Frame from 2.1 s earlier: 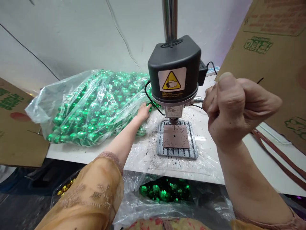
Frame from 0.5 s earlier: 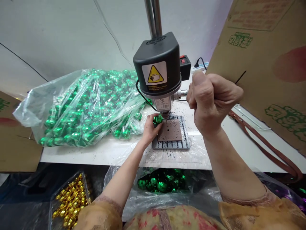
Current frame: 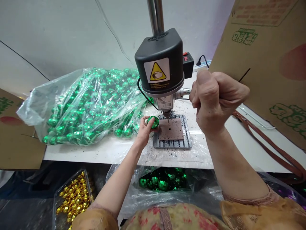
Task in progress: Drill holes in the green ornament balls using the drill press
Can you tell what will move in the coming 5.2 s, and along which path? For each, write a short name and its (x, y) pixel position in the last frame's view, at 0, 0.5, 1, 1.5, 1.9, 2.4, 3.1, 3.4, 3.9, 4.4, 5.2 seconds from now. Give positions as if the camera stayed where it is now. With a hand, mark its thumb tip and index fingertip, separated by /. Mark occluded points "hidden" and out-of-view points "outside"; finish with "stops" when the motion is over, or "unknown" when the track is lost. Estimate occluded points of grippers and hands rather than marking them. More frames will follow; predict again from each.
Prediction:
green faceted ornament ball: (153, 123) (162, 120) (167, 123) (168, 125) (170, 126) (170, 126) (170, 126) (170, 126) (169, 125) hidden hidden
left hand: (153, 116)/(150, 115) (162, 120)/(156, 117) (169, 127)/(164, 117) (170, 129)/(165, 119) (174, 131)/(168, 121) (173, 129)/(168, 121) (173, 130)/(168, 121) (173, 130)/(168, 121) (173, 128)/(166, 121) (153, 192)/(155, 190) (145, 118)/(146, 118)
right hand: (198, 73)/(196, 104) (197, 75)/(198, 105) (197, 75)/(198, 106) (197, 76)/(198, 107) (193, 52)/(197, 92) (195, 56)/(197, 96) (197, 95)/(199, 121) (196, 101)/(201, 123) (197, 61)/(198, 98) (197, 47)/(196, 85) (198, 51)/(195, 88)

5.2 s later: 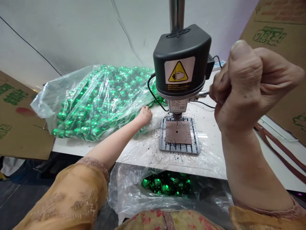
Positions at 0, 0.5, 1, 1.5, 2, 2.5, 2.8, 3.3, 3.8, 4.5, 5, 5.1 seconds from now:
green faceted ornament ball: hidden (154, 119) (166, 128) (174, 127) (178, 129) (177, 129) (177, 129) (178, 129) (178, 128) hidden hidden hidden
metal drill press feed lever: (209, 93) (210, 94) (213, 93) (217, 93) (214, 93) (211, 97) (210, 99) (208, 101) (207, 99) (207, 96) stops
left hand: (152, 118)/(152, 118) (149, 110)/(154, 110) (170, 131)/(167, 121) (177, 131)/(173, 120) (182, 134)/(177, 122) (182, 135)/(177, 122) (183, 134)/(178, 122) (182, 134)/(177, 123) (183, 134)/(177, 122) (154, 196)/(161, 190) (151, 116)/(156, 113) (150, 114)/(154, 111)
right hand: (233, 49)/(222, 92) (235, 49)/(223, 92) (235, 49)/(223, 95) (232, 47)/(222, 97) (232, 50)/(225, 96) (231, 86)/(221, 119) (231, 94)/(217, 124) (220, 111)/(225, 130) unknown

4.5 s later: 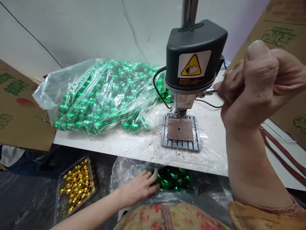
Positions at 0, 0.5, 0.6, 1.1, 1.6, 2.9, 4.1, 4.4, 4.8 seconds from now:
green faceted ornament ball: hidden hidden hidden (158, 107) (169, 122) (177, 122) (180, 126) stops
metal drill press feed lever: (217, 91) (217, 90) (217, 89) (219, 89) (219, 90) (223, 90) (222, 89) (220, 93) (218, 95)
left hand: (154, 190)/(161, 184) (153, 113)/(158, 110) (152, 111)/(157, 108) (161, 109)/(162, 103) (169, 120)/(169, 114) (178, 124)/(175, 115) (184, 131)/(179, 120) stops
right hand: (252, 48)/(232, 90) (247, 51)/(231, 91) (246, 52)/(231, 93) (248, 52)/(233, 94) (250, 51)/(232, 93) (248, 57)/(235, 99) (246, 52)/(235, 94) (244, 85)/(228, 117) (234, 97)/(225, 124)

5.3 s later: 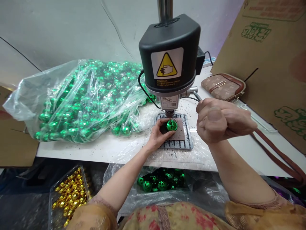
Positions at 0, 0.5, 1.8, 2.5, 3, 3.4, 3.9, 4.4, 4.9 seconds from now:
green faceted ornament ball: hidden hidden hidden (150, 117) (163, 122) (168, 123) (170, 125) stops
metal drill press feed lever: (198, 98) (200, 96) (199, 89) (198, 91) (203, 91) (204, 91) (203, 90) (201, 89) (200, 93)
right hand: (207, 110)/(216, 128) (208, 94)/(212, 121) (216, 60)/(210, 101) (223, 61)/(209, 104) (220, 64)/(210, 104) (222, 68)/(210, 105) (221, 65)/(212, 105) (220, 36)/(214, 87) (220, 77)/(212, 115)

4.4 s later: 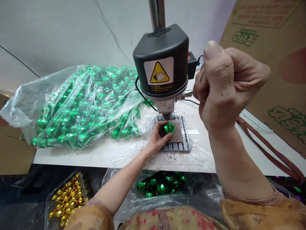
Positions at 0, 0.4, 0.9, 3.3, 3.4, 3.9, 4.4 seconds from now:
green faceted ornament ball: hidden hidden hidden hidden (150, 113) (161, 126) (167, 126)
metal drill press feed lever: (193, 94) (192, 98) (192, 100) (189, 92) (189, 93) (192, 95) (193, 94)
right hand: (205, 47)/(204, 93) (208, 84)/(205, 118) (203, 103)/(202, 128) (209, 49)/(201, 90) (210, 50)/(201, 92) (210, 49)/(203, 92) (210, 46)/(202, 93)

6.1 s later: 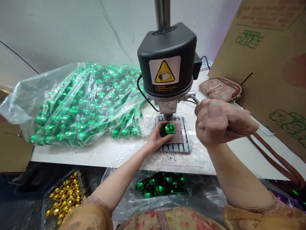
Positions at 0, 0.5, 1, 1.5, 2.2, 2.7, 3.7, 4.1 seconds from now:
green faceted ornament ball: (170, 129) (170, 129) (170, 129) (153, 193) hidden hidden hidden hidden
left hand: (174, 134)/(168, 123) (174, 134)/(168, 123) (174, 134)/(168, 123) (155, 203)/(156, 184) (145, 116)/(150, 114) (144, 119)/(148, 114) (167, 131)/(167, 120) (169, 131)/(165, 121)
right hand: (206, 104)/(213, 129) (202, 113)/(213, 133) (207, 100)/(209, 127) (219, 55)/(211, 98) (216, 63)/(207, 101) (213, 66)/(208, 104) (219, 64)/(206, 103) (222, 53)/(209, 103)

